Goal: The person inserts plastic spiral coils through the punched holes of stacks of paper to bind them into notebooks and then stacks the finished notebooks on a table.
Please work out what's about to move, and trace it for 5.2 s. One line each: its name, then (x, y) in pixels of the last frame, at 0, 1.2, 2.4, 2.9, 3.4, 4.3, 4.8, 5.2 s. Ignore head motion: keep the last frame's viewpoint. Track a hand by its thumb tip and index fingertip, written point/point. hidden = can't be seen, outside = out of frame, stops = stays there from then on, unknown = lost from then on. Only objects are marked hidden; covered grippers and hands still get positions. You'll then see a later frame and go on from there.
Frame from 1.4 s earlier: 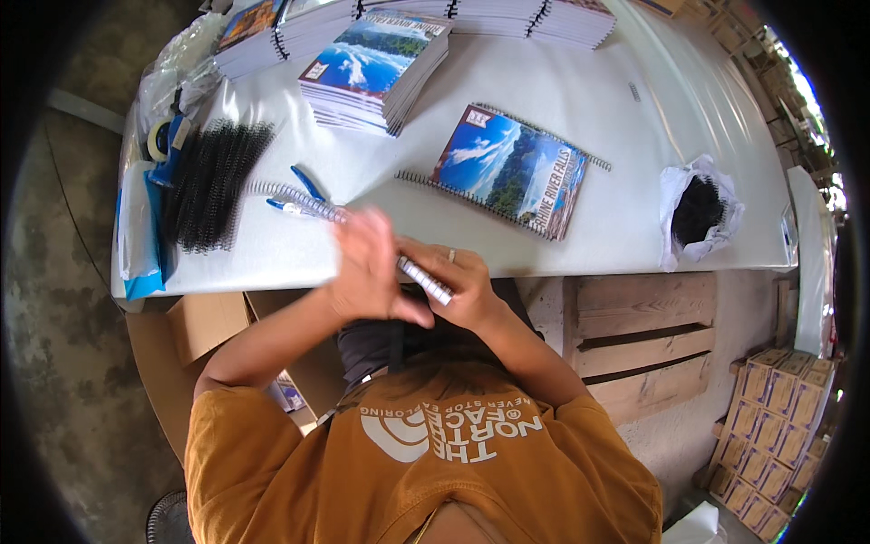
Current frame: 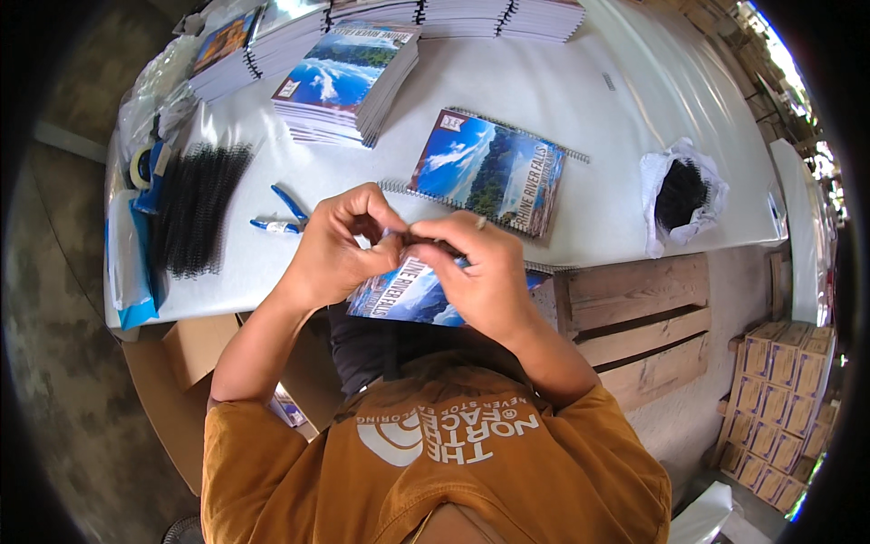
waterfall cover notebook: (415, 288) (499, 161) (506, 145) stops
waterfall cover notebook: (343, 65) (343, 65) (427, 223) (427, 209) (442, 199) (439, 203) (437, 207) (421, 219)
black spiral coil: (469, 258) (526, 124) (527, 108) stops
black spiral coil: hidden hidden hidden (212, 202) (292, 197) (289, 221) (281, 217) (304, 178)
left hand: (402, 243)/(392, 225) (436, 199)/(434, 155) (234, 186)/(220, 178) (221, 198)/(220, 197) (314, 168)/(327, 180) (318, 150)/(316, 192) (322, 149)/(316, 172) (325, 185)/(336, 142)
right hand: (419, 250)/(422, 229) (517, 235)/(538, 204) (491, 217)/(498, 199) (478, 221)/(471, 189) (486, 210)/(485, 179) (486, 216)/(477, 193) (486, 217)/(478, 197) (474, 232)/(461, 208)

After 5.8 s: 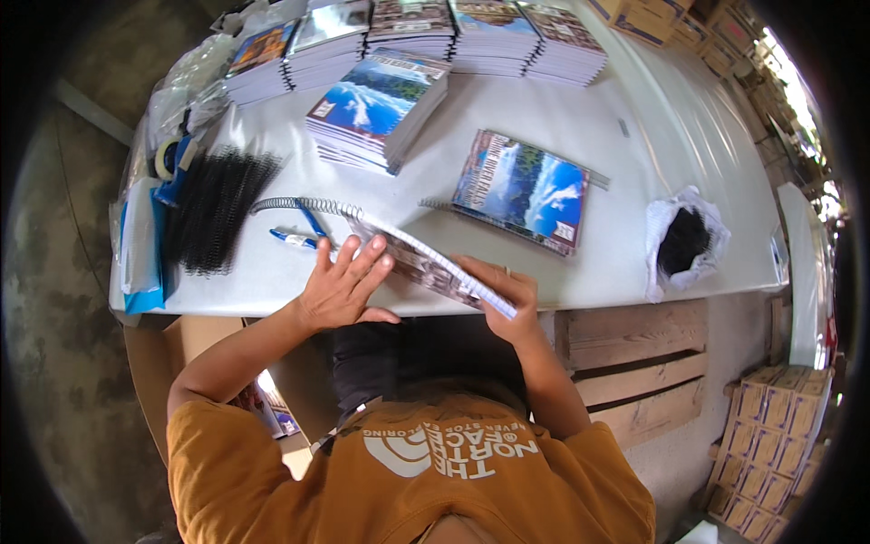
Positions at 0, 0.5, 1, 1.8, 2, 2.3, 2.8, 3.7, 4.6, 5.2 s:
waterfall cover notebook: (424, 268) (406, 283) (398, 293) (380, 258) (360, 251) (355, 236) (441, 308) (537, 189) (522, 184) (522, 184)
waterfall cover notebook: (377, 95) (377, 95) (377, 95) (377, 95) (377, 95) (377, 95) (377, 95) (377, 95) (438, 239) (437, 262)
black spiral coil: (313, 205) (316, 227) (327, 251) (353, 238) (341, 230) (358, 221) (479, 262) (545, 274) (479, 217) (479, 217)
left hand: (382, 298)/(352, 223) (396, 302)/(339, 224) (411, 333)/(355, 249) (425, 361)/(421, 298) (435, 332)/(405, 262) (452, 356)/(428, 263) (412, 243)/(417, 224) (473, 172)/(452, 117) (368, 262)/(373, 243) (314, 235)/(312, 208)
right hand: (468, 281)/(459, 257) (442, 305)/(435, 280) (425, 310)/(416, 284) (415, 298)/(407, 266) (409, 295)/(402, 260) (413, 292)/(410, 247) (436, 252)/(435, 241) (610, 213)/(631, 201) (499, 245)/(548, 194) (477, 284)/(477, 257)

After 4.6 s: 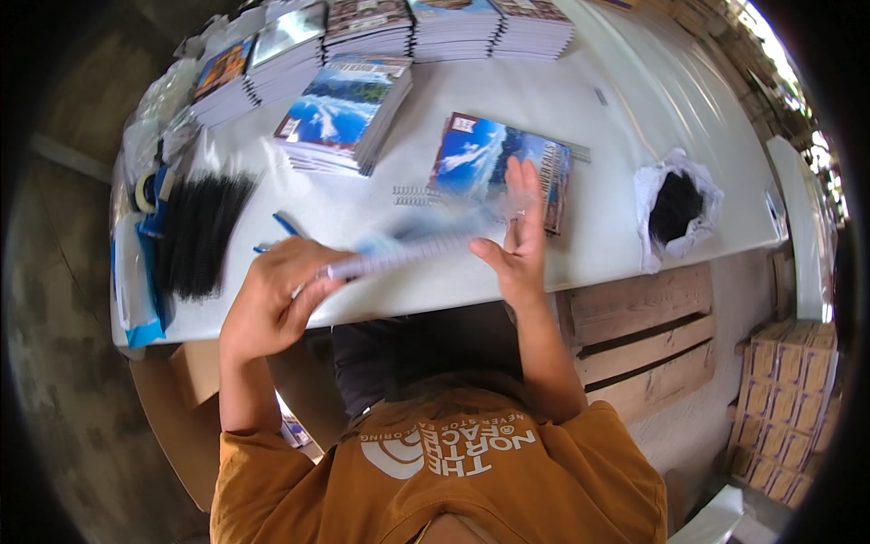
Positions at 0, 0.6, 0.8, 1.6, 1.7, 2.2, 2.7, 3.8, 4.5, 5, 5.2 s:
waterfall cover notebook: (415, 238) (419, 260) (414, 261) (409, 244) (411, 236) (406, 243) (392, 257) (373, 295) (366, 314) (357, 293) (358, 280)
black spiral coil: hidden hidden (215, 235) (230, 232) (259, 245) (266, 251) (251, 253) (255, 265) (253, 285) (284, 280) (310, 263)
left hand: (344, 272)/(346, 252) (298, 248)/(291, 222) (229, 213)/(212, 217) (242, 204)/(251, 198) (279, 216)/(292, 221) (298, 212)/(305, 243) (300, 241)/(299, 212) (354, 324)/(285, 274) (344, 328)/(242, 256) (362, 333)/(280, 286) (398, 362)/(349, 294)
right hand: (478, 236)/(524, 177) (462, 279)/(459, 251) (461, 269)/(455, 244) (458, 257)/(455, 226) (459, 253)/(456, 223) (458, 256)/(448, 232) (443, 267)/(430, 243) (414, 302)/(403, 278) (398, 319)/(383, 297) (396, 307)/(379, 282) (391, 303)/(375, 273)

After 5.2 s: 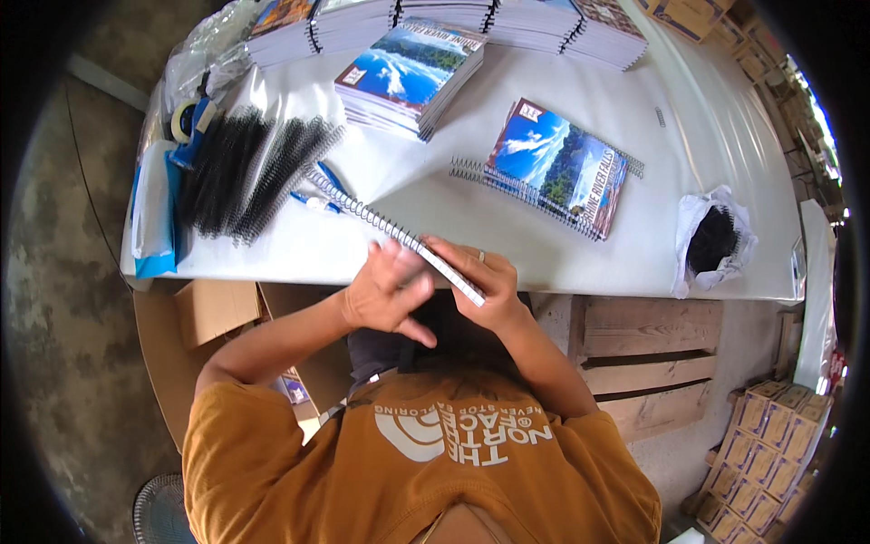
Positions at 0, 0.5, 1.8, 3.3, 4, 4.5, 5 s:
waterfall cover notebook: (408, 242) (404, 259) (427, 281) (558, 160) stops
waterfall cover notebook: (408, 65) (408, 65) (408, 65) (408, 65) (456, 240) (454, 244) (445, 231)
black spiral coil: (367, 214) (366, 220) (493, 246) (587, 128) (582, 120) stops
left hand: (425, 335)/(396, 256) (440, 308)/(392, 237) (420, 230)/(425, 213) (501, 197)/(500, 165) (361, 217)/(371, 204) (388, 247)/(384, 222) (249, 156)/(241, 163)
right hand: (433, 273)/(427, 238) (416, 277)/(406, 242) (438, 239)/(443, 222) (578, 232)/(610, 200) (531, 231)/(561, 181) (501, 249)/(518, 240) (494, 251)/(493, 214)

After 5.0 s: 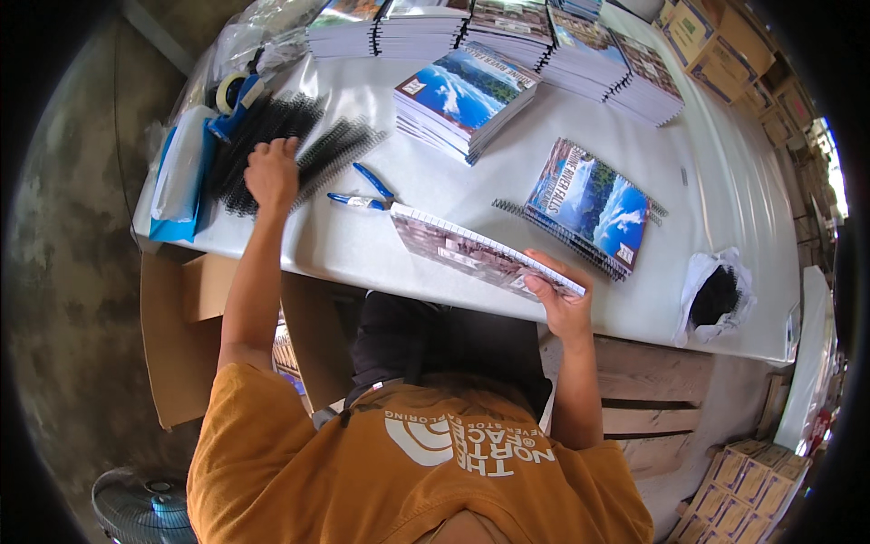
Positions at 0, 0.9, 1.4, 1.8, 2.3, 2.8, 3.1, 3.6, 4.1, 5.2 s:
waterfall cover notebook: (478, 254) (489, 239) (487, 250) (474, 256) (463, 278) (447, 282) (445, 282) (437, 266) (424, 240) (508, 273)
black spiral coil: (283, 160) (363, 201) (360, 195) (369, 185) (354, 201) (373, 218) (382, 226) (396, 231) (401, 225) (522, 238)
left hand: (295, 142)/(284, 147) (393, 179)/(387, 202) (399, 197)/(399, 181) (405, 209)/(412, 158) (421, 314)/(392, 225) (397, 293)/(339, 191) (412, 289)/(352, 209) (442, 323)/(409, 223) (457, 344)/(448, 271) (476, 330)/(480, 243)
right hand: (526, 281)/(531, 247) (533, 260)/(539, 238) (530, 271)/(527, 248) (516, 284)/(512, 258) (487, 307)/(490, 278) (470, 304)/(471, 275) (467, 300)/(463, 274) (464, 296)/(466, 262) (455, 291)/(453, 258) (443, 327)/(514, 263)

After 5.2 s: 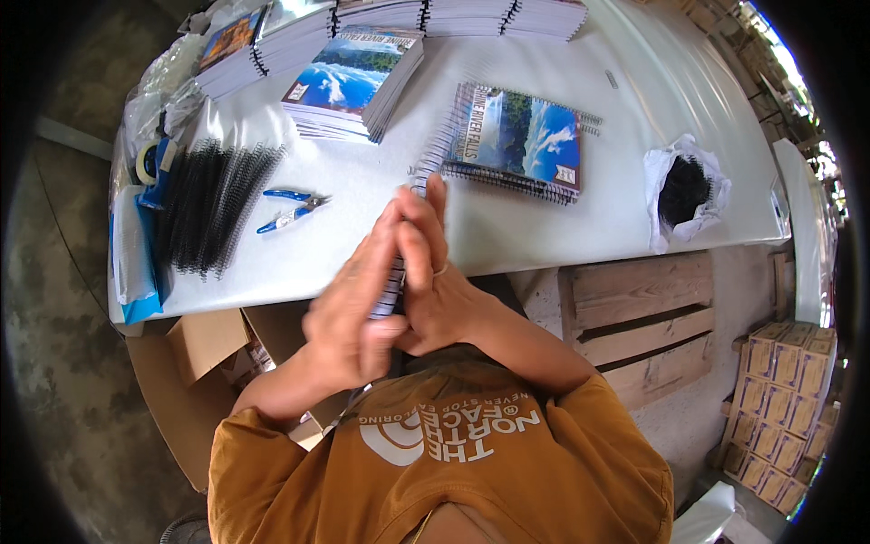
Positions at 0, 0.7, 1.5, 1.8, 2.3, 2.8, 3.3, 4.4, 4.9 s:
waterfall cover notebook: (411, 238) (418, 258) (507, 134) stops
waterfall cover notebook: (349, 71) (349, 71) (354, 70) (397, 164) (420, 204) (419, 197) (419, 192) (409, 207) (394, 239)
black spiral coil: (419, 197) (473, 237) (480, 176) stops
black spiral coil: hidden hidden hidden hidden (233, 207) (234, 211) (265, 200) (274, 187) (268, 197)
left hand: (389, 309)/(366, 220) (391, 208)/(384, 189) (381, 114)/(378, 75) (332, 208)/(340, 185) (252, 190)/(237, 190) (238, 188)/(225, 193) (273, 193)/(291, 179) (313, 188)/(318, 152) (366, 270)/(304, 200)
right hand: (366, 315)/(392, 228) (441, 211)/(460, 191) (559, 180)/(598, 176) (478, 200)/(519, 147) (471, 200)/(475, 185) (471, 210)/(464, 179) (465, 202)/(461, 175) (458, 219)/(447, 197) (440, 247)/(425, 220)

